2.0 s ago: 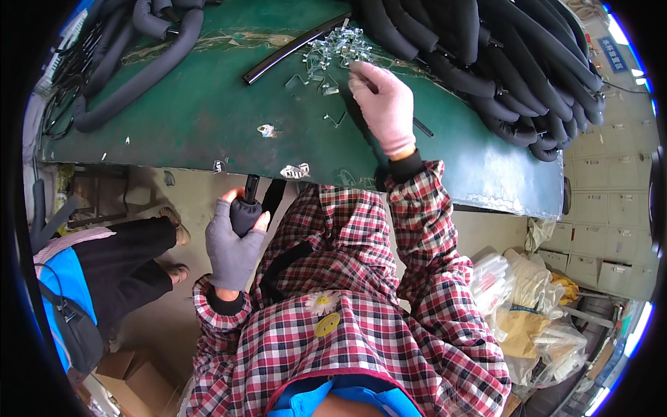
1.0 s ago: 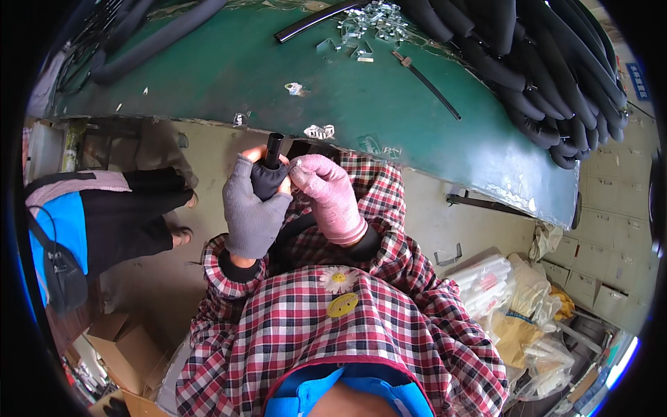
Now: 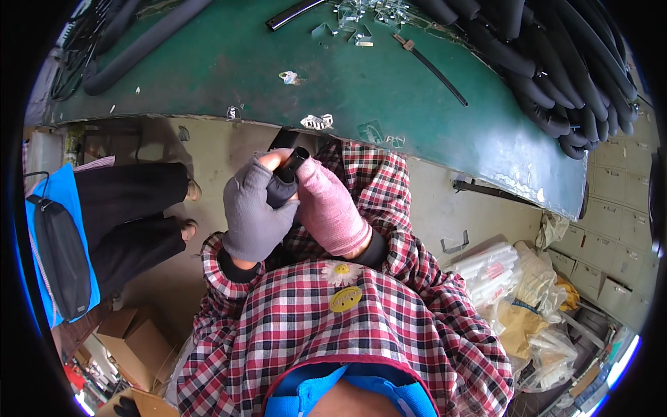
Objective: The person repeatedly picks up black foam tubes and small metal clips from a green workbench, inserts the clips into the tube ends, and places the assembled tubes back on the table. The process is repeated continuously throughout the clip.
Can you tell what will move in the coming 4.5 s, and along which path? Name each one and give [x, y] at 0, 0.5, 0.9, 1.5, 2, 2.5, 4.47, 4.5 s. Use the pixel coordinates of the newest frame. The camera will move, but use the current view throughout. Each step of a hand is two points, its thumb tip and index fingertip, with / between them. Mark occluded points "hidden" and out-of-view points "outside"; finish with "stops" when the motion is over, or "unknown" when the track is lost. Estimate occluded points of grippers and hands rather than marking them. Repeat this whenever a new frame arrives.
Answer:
black foam-covered tube: [281, 188] [283, 180] [273, 178] [275, 171] [310, 151] [317, 133] [314, 150] [314, 150]
flat metal tool with black handle: [432, 69] [432, 69] [432, 69] [432, 69] [432, 69] [432, 69] [353, 128] [353, 128]
small metal spring clip: hidden hidden hidden [340, 141] [323, 134] hidden [325, 142] [324, 142]
left hand: [292, 180]/[288, 151] [291, 179]/[283, 154] [289, 179]/[278, 152] [293, 167]/[276, 138] [313, 162]/[304, 137] [315, 147]/[306, 121] [304, 166]/[313, 128] [306, 165]/[313, 129]
right hand: [303, 158]/[278, 152] [300, 160]/[285, 155] [296, 159]/[282, 166] [340, 138]/[329, 131] [332, 124]/[312, 129] [350, 112]/[312, 116] [356, 129]/[366, 128] [355, 130]/[366, 128]

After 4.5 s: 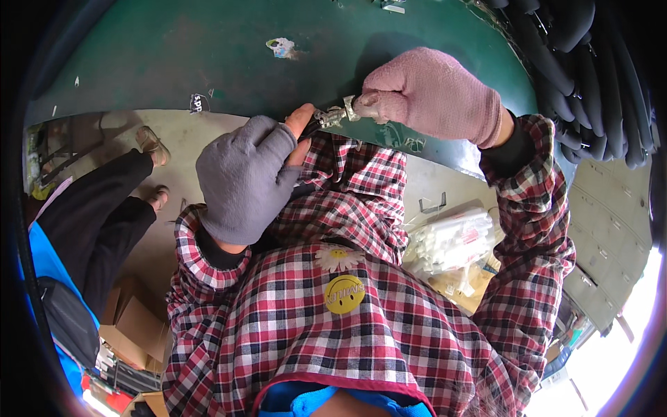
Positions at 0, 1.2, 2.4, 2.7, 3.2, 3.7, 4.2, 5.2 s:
black foam-covered tube: [310, 128] [303, 122] [274, 151] [276, 158] [255, 165] [250, 150] [259, 158] [305, 137]
flat metal tool with black handle: [360, 107] [338, 116] [471, 68] stops
small metal spring clip: hidden hidden hidden hidden [374, 44] [282, 144] [297, 137] [328, 124]
left hand: [298, 145]/[310, 104] [293, 136]/[302, 101] [263, 170]/[254, 112] [294, 165]/[282, 129] [280, 166]/[265, 138] [275, 146]/[265, 121] [281, 153]/[273, 126] [303, 144]/[298, 118]
right hand: [362, 110]/[372, 105] [345, 101]/[381, 107] [271, 205]/[254, 184] [356, 174]/[349, 160] [385, 51]/[372, 34] [291, 152]/[286, 136] [300, 129]/[262, 130] [349, 111]/[313, 105]

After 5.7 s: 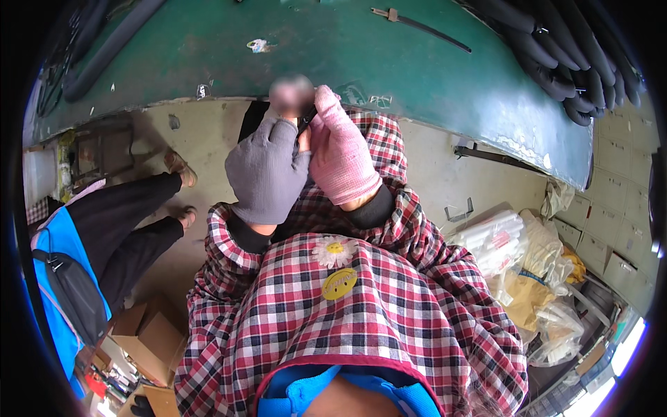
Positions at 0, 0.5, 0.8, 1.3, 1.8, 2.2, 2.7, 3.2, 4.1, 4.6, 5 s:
black foam-covered tube: [304, 120] [296, 112] [291, 118] [300, 117] [306, 107] [306, 110] [303, 124] [311, 134] [312, 135] [315, 132] [316, 125]
flat metal tool with black handle: [422, 27] [422, 27] [422, 27] [401, 50] [406, 46] [407, 63] [344, 93] [346, 97] [346, 100] [343, 106] [336, 106]
small metal spring clip: [311, 100] [314, 91] [314, 96] [314, 104] [319, 95] [318, 96] [316, 110] [324, 119] [323, 120] hidden hidden
left hand: [304, 134]/[294, 111] [296, 121]/[283, 104] [293, 118]/[280, 109] [300, 128]/[284, 116] [303, 121]/[287, 113] [304, 121]/[288, 112] [301, 137]/[284, 123] [306, 145]/[289, 131] [302, 150]/[289, 131] [308, 147]/[294, 130] [310, 138]/[296, 126]
right hand: [328, 92]/[297, 93] [353, 98]/[326, 94] [408, 30]/[418, 3] [419, 57]/[415, 50] [422, 57]/[423, 51] [421, 71]/[421, 63] [367, 102]/[358, 96] [371, 107]/[363, 101] [360, 108]/[362, 103] [354, 111]/[365, 103] [348, 108]/[357, 99]

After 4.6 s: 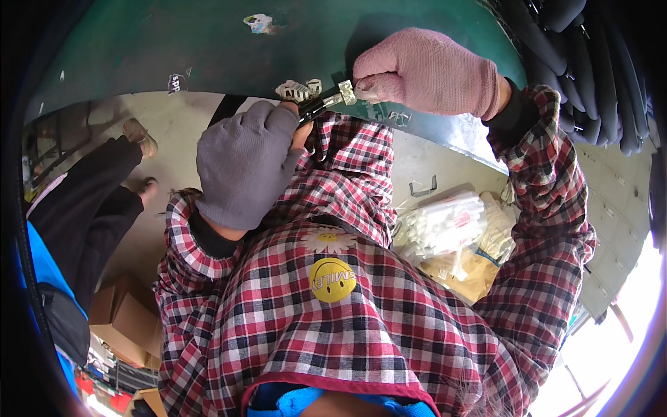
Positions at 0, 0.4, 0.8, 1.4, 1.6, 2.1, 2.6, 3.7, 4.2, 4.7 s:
black foam-covered tube: [307, 111] [310, 101] [310, 92] [187, 176] [148, 264] hidden [581, 9] stops
black foam-covered tube: hidden hidden hidden hidden hidden hidden hidden [123, 181] [246, 142] [281, 105]
flat metal tool with black handle: [351, 92] [342, 88] [332, 83] [408, 16] [434, 20] stops
left hand: [300, 128]/[286, 108] [302, 117]/[288, 102] [300, 112]/[287, 99] [191, 187]/[177, 132] [116, 330]/[80, 284] unknown
right hand: [358, 96]/[368, 87] [350, 91]/[359, 81] [341, 81]/[355, 79] [413, 34]/[419, 23] [282, 135]/[282, 77] [506, 21]/outside unknown

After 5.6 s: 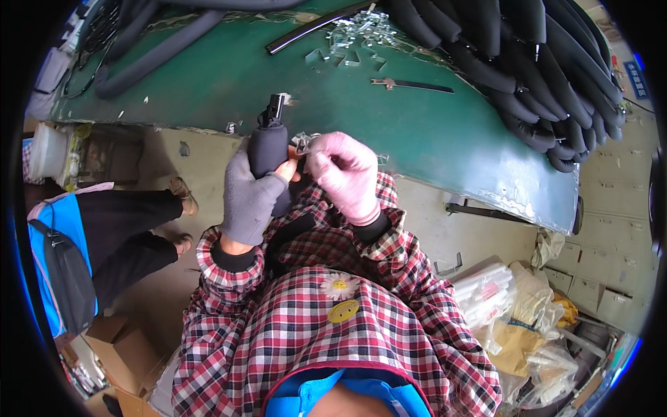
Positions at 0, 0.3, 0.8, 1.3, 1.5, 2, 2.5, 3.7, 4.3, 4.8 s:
black foam-covered tube: [269, 151] [254, 158] [279, 176] [288, 176] [281, 177] [301, 184] [311, 188] [296, 169] [298, 176] [306, 190]
flat metal tool with black handle: [413, 84] [413, 84] [413, 84] [413, 84] [413, 84] [413, 84] [413, 84] [403, 85] [375, 143] [372, 153]
small metal spring clip: [303, 150] [285, 167] hidden hidden hidden [359, 139] [339, 146] [325, 133] [331, 148] [340, 160]
left hand: [290, 162]/[285, 148] [282, 167]/[274, 154] [294, 189]/[282, 157] [305, 186]/[289, 152] [297, 186]/[284, 155] [320, 192]/[300, 162] [323, 197]/[307, 163] [308, 175]/[305, 131] [301, 186]/[305, 147] [305, 200]/[314, 154]
right hand: [312, 157]/[312, 152] [297, 180]/[293, 169] [307, 160]/[276, 169] [312, 167]/[294, 164] [307, 173]/[285, 174] [374, 135]/[338, 130] [357, 134]/[326, 143] [414, 88]/[413, 77] [390, 143]/[382, 138] [385, 154]/[382, 149]

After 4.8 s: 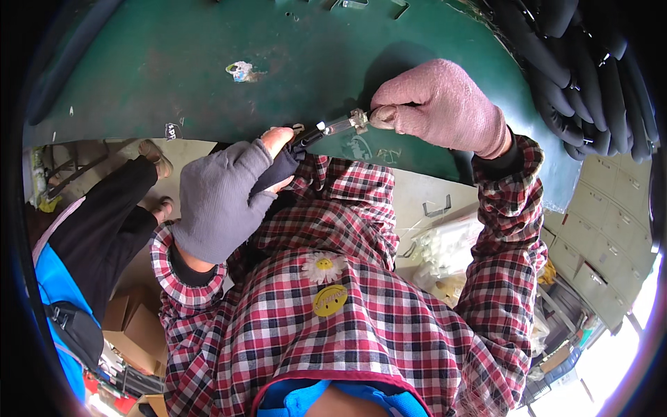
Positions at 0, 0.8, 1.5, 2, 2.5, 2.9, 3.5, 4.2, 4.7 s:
black foam-covered tube: [279, 167] [283, 182] [283, 179] [282, 181] [185, 176] [189, 244] [241, 239] [250, 188] [209, 189]
flat metal tool with black handle: [365, 119] [357, 126] [349, 126] [334, 137] [398, 52] [412, 45] stops
small metal spring clip: outside outside outside outside outside outside outside [297, 2] [268, 110]
left hand: [279, 176]/[288, 122] [268, 196]/[291, 136] [268, 195]/[292, 135] [270, 188]/[292, 136] [195, 183]/[187, 144] [85, 281]/[66, 219] [104, 216]/[103, 195] [276, 197]/[257, 174] [239, 191]/[223, 164]
right hand: [382, 121]/[377, 112] [364, 128]/[371, 115] [355, 128]/[367, 116] [343, 131]/[357, 121] [408, 61]/[413, 52] [288, 202]/[280, 178] [298, 209]/[271, 186] [314, 14]/outside [283, 95]/[268, 88]

